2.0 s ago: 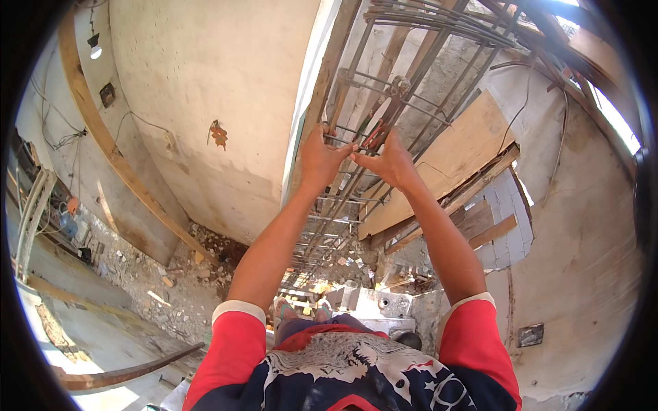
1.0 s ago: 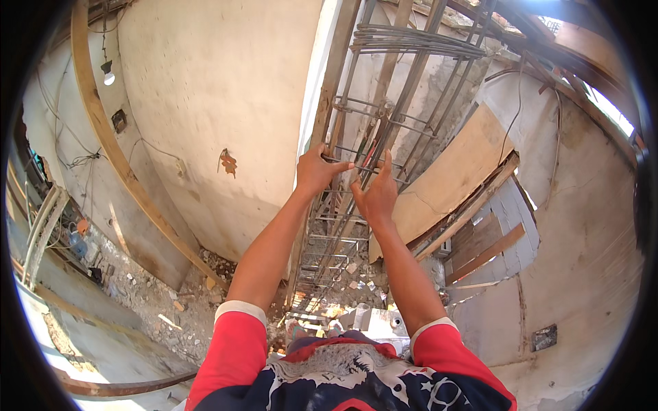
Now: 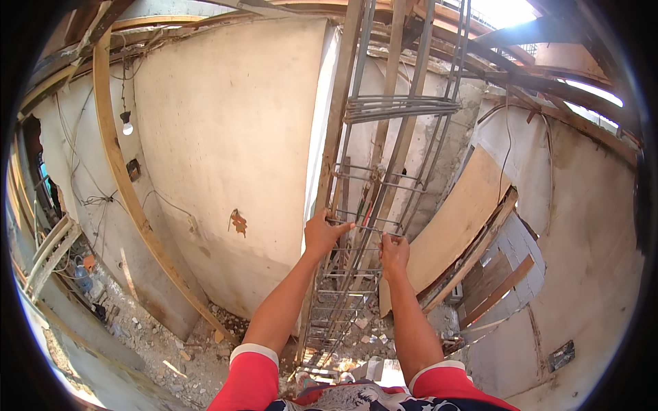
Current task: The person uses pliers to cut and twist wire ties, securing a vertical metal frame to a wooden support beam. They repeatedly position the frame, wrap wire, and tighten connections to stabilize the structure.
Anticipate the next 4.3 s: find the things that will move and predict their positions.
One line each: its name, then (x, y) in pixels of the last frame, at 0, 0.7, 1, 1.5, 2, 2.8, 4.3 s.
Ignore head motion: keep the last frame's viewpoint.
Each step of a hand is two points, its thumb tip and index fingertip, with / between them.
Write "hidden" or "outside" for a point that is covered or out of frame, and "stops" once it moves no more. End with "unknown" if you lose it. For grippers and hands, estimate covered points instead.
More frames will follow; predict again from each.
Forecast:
metal pliers with green and red handles: (369, 195) (369, 195) (369, 195) (369, 195) (379, 182) (379, 352) (388, 275)
thin piece of tie wire: (389, 235) (417, 243) (417, 251) (384, 240) hidden hidden hidden
right hand: (384, 232)/(386, 238) (382, 242)/(386, 236) (381, 235)/(386, 235) (387, 237)/(391, 236) (379, 161)/(390, 157) (376, 343)/(370, 327) (393, 270)/(388, 268)

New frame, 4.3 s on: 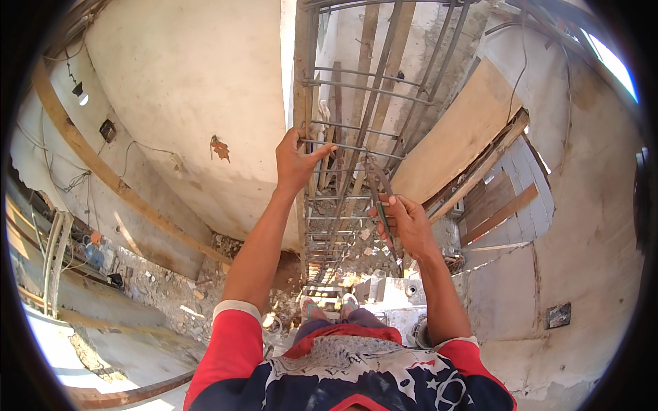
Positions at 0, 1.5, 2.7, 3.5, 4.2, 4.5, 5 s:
metal pliers with green and red handles: (382, 206) (384, 203) (400, 195) (398, 197) (400, 192) (404, 183) (413, 172)
right hand: (388, 201)/(383, 196) (372, 219)/(370, 214) (398, 210)/(393, 216) (400, 213)/(393, 212) (414, 198)/(399, 189) (420, 190)/(408, 189) (438, 206)/(434, 192)

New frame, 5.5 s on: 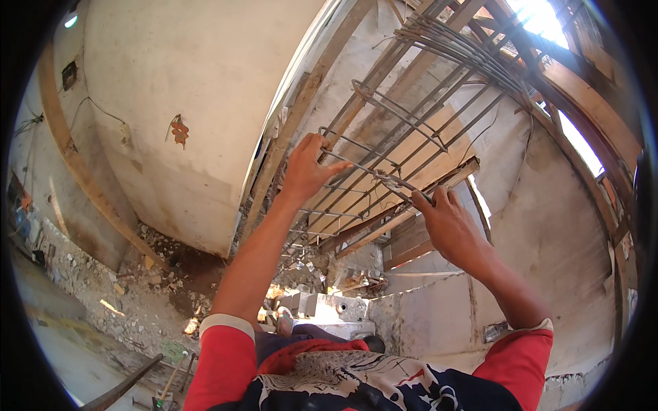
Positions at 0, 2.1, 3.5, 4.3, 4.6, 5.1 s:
metal pliers with green and red handles: (403, 192) (402, 206) (408, 197) (386, 207) (375, 242) (411, 191)
right hand: (433, 219)/(422, 195) (414, 214)/(414, 228) (424, 223)/(422, 206) (410, 232)/(419, 230) (399, 261)/(391, 261) (437, 226)/(422, 205)

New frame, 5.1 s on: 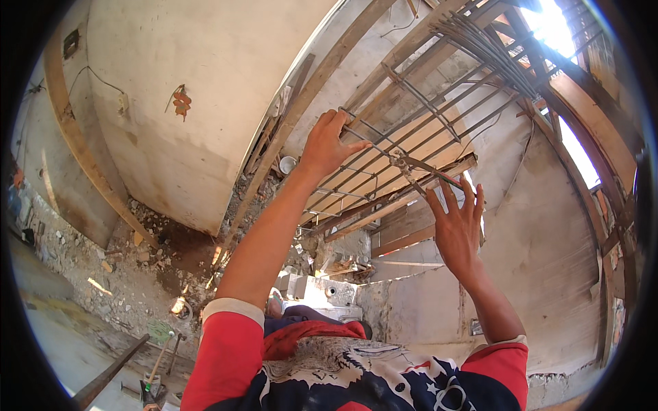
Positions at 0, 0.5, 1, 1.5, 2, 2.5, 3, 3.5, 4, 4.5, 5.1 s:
metal pliers with green and red handles: (424, 177) (419, 174) (423, 171) (423, 176) (415, 186) (421, 170) (420, 178) (412, 191) (420, 177) (405, 199) (403, 206)
left hand: (369, 146)/(346, 122) (370, 147)/(347, 123) (370, 147)/(346, 122) (371, 147)/(347, 124) (371, 147)/(349, 122) (370, 148)/(348, 122) (370, 148)/(346, 125) (371, 147)/(349, 122) (369, 147)/(346, 124) (364, 148)/(343, 124) (391, 157)/(399, 172)
right hand: (446, 213)/(434, 191) (450, 207)/(435, 185) (459, 196)/(445, 173) (442, 199)/(452, 199) (420, 224)/(430, 231) (446, 191)/(456, 170) (437, 196)/(450, 199) (432, 200)/(420, 226) (445, 201)/(452, 178) (422, 210)/(400, 223) (409, 216)/(396, 219)

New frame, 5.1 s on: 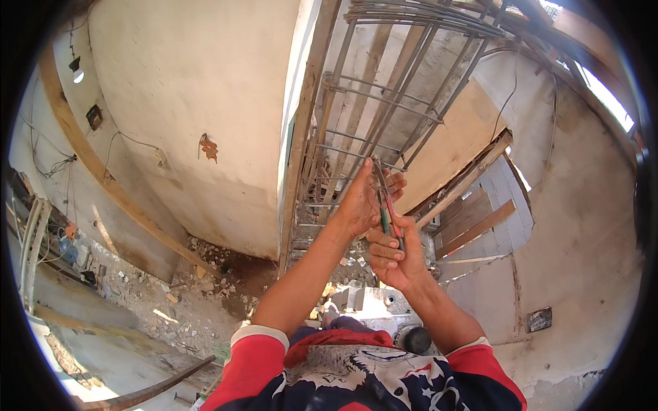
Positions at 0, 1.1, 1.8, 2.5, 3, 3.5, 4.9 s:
metal pliers with green and red handles: (387, 206) (394, 239) (422, 134) (434, 191) (344, 190) hidden (293, 212)
thin piece of tie wire: (376, 177) (277, 194) (292, 206) (278, 193) (250, 254) (291, 275) (267, 206)
left hand: (370, 158)/(388, 170) (266, 162)/(274, 166) (301, 130)/(310, 129) (291, 127)/(295, 127) (242, 231)/(246, 223) (285, 254)/(287, 252) (293, 142)/(295, 148)
right hand: (397, 215)/(381, 221) (395, 279)/(384, 253) (409, 152)/(413, 138) (425, 182)/(416, 176) (335, 182)/(330, 181) (303, 196)/(314, 189) (289, 220)/(297, 217)

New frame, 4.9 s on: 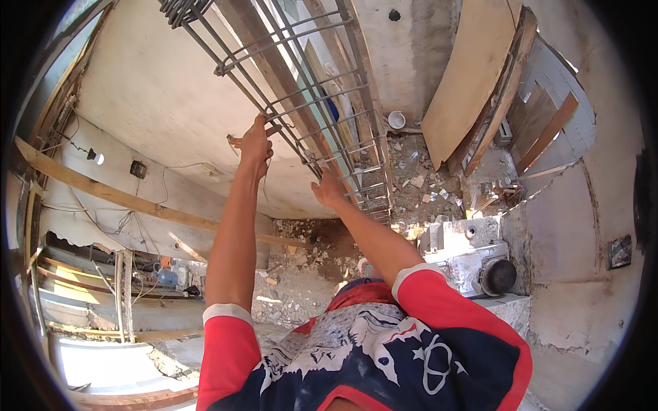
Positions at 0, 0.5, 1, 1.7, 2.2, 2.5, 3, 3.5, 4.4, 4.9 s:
metal pliers with green and red handles: (316, 171) (322, 156) (312, 158) (317, 194) (321, 188) (312, 189) (311, 184) (331, 198) (348, 138) (385, 184)
thin piece of tie wire: (265, 180) (265, 164) (258, 168) (263, 159) (262, 159) (258, 162) (261, 153) (264, 158) (283, 164) (321, 180)
left hand: (261, 116)/(273, 117) (258, 119)/(270, 114) (247, 119)/(261, 112) (240, 118)/(257, 115) (236, 119)/(252, 116) (234, 125)/(250, 123) (234, 114)/(256, 111) (238, 125)/(254, 121) (260, 120)/(277, 112) (327, 176)/(317, 162)
right hand: (314, 180)/(323, 175) (325, 172)/(326, 154) (309, 179)/(304, 171) (307, 183)/(305, 196) (310, 186)/(311, 196) (314, 181)/(317, 194) (319, 172)/(320, 185) (335, 221)/(334, 205) (353, 144)/(346, 154) (377, 196)/(379, 201)

